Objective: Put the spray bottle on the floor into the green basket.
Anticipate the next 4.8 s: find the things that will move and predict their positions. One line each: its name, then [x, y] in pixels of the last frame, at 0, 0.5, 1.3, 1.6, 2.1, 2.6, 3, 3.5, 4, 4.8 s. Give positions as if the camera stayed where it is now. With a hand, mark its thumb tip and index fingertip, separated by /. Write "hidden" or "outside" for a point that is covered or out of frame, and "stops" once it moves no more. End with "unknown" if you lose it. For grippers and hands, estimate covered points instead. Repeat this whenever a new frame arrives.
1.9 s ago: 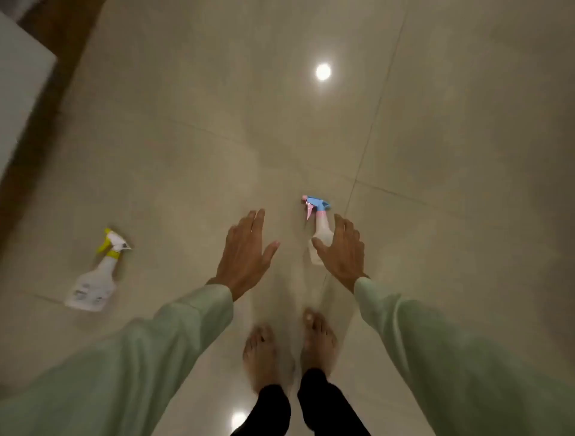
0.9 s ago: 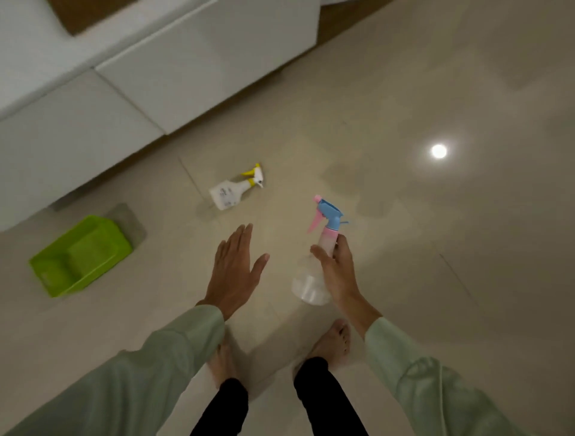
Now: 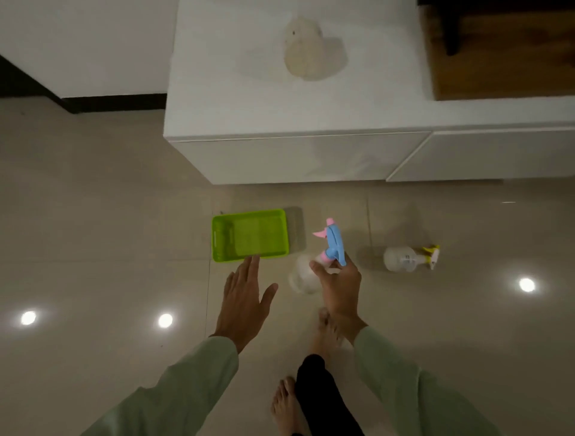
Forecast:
spray bottle with blue and pink head: [318, 259] [269, 219] stops
spray bottle with yellow and white head: [410, 259] [410, 259] [410, 259] [410, 259] [410, 259] [401, 258] [360, 230] [240, 221] [234, 225] hidden
left hand: [274, 281]/[255, 253] [245, 228]/[235, 212] [244, 214]/[242, 197] [301, 224]/[300, 207] [378, 244]/[377, 228] [373, 241]/[371, 225] [327, 226]/[325, 207] [210, 221]/[209, 206] [207, 216]/[205, 203] [227, 106]/[224, 77]
right hand: [310, 261]/[323, 256] [267, 222]/[270, 218] [270, 230]/[289, 218] [345, 251]/[358, 240] [420, 255]/[424, 266] [404, 249]/[406, 250] [367, 218]/[368, 215] [231, 214]/[251, 204] [226, 228]/[232, 219] [270, 80]/[287, 63]

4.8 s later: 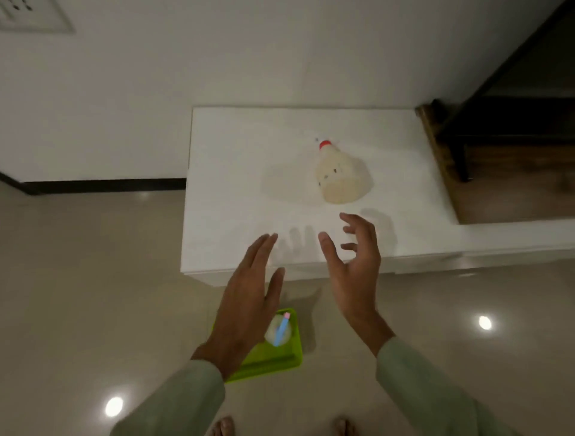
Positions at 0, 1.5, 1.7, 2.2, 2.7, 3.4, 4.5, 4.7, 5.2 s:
spray bottle with white head and red collar: [334, 173] [293, 333] [281, 365] [260, 360] stops
left hand: [281, 267]/[275, 232] [239, 344]/[235, 315] [234, 372]/[231, 344] [231, 363]/[229, 339] [238, 348]/[231, 330] [231, 341]/[228, 351] [233, 343]/[222, 342] [230, 345]/[224, 346] [219, 349]/[220, 348]
right hand: [325, 234]/[341, 216] [288, 331]/[295, 312] [268, 370]/[286, 346] [251, 363]/[259, 352] [269, 380]/[267, 350] [277, 335]/[280, 336] [255, 362]/[263, 355] [256, 358]/[263, 358] [253, 369]/[271, 352]

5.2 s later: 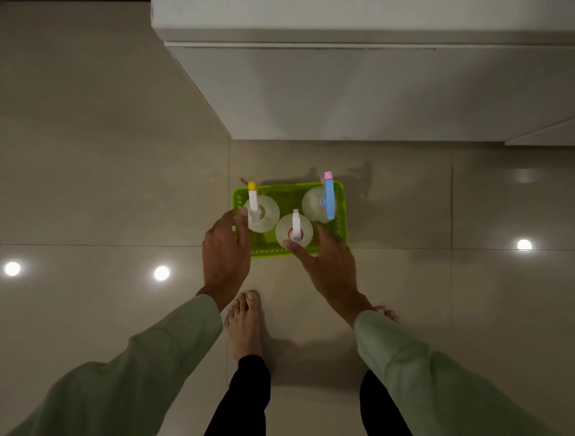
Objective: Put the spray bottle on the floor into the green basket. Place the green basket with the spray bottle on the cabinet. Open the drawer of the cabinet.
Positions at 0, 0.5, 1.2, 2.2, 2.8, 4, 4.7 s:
spray bottle with blue and pink head: [322, 201] [322, 203] [455, 156] outside outside stops
spray bottle with yellow and white head: [260, 210] [259, 212] [291, 181] outside outside stops
spray bottle with white head and red collar: [295, 231] [295, 232] [383, 232] outside outside stops
green plastic basket: [290, 218] [290, 220] [367, 205] outside outside stops
white cabinet drawer: [370, 93] [370, 93] [370, 93] [370, 93] [401, 107] [446, 125] [452, 184]
left hand: [241, 209]/[243, 211] [247, 239]/[237, 224] [236, 251]/[252, 190] outside [301, 141]/[309, 152] [384, 199]/[390, 136] [355, 326]/[381, 272]
right hand: [287, 241]/[310, 227] [337, 234]/[336, 227] [489, 228]/[481, 231] outside [445, 139]/[416, 145] [437, 189]/[443, 135] [490, 311]/[447, 267]

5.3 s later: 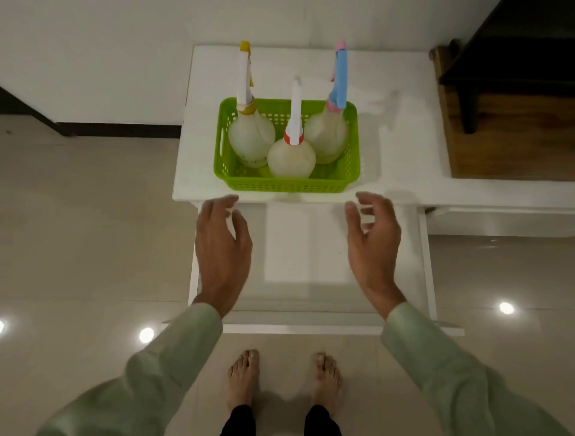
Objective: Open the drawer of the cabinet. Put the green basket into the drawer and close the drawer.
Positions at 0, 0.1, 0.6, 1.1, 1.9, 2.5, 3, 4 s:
spray bottle with blue and pink head: [330, 121] [330, 121] [331, 125] [348, 224] [329, 250] [325, 257] [324, 258] hidden
spray bottle with yellow and white head: [251, 125] [251, 125] [250, 128] [260, 234] [272, 252] [270, 262] [273, 262] hidden
spray bottle with white head and red collar: [292, 146] [292, 146] [294, 151] [309, 263] [302, 274] [300, 282] [301, 283] [301, 220]
green plastic basket: [287, 146] [287, 146] [288, 148] [304, 248] [299, 265] [297, 271] [299, 273] [292, 226]
white cabinet drawer: [311, 271] [311, 271] [311, 271] [311, 271] [311, 271] [311, 271] [311, 271] [311, 232]
left hand: [234, 213]/[238, 198] [225, 179]/[221, 162] [218, 163]/[221, 145] [234, 267]/[237, 239] [253, 275]/[251, 260] [254, 286]/[250, 267] [279, 320]/[272, 299] [278, 243]/[277, 200]
right hand: [351, 206]/[357, 197] [357, 175]/[370, 166] [355, 171]/[347, 153] [374, 267]/[367, 237] [351, 277]/[343, 265] [343, 277]/[340, 266] [323, 321]/[324, 301] [326, 245]/[323, 201]

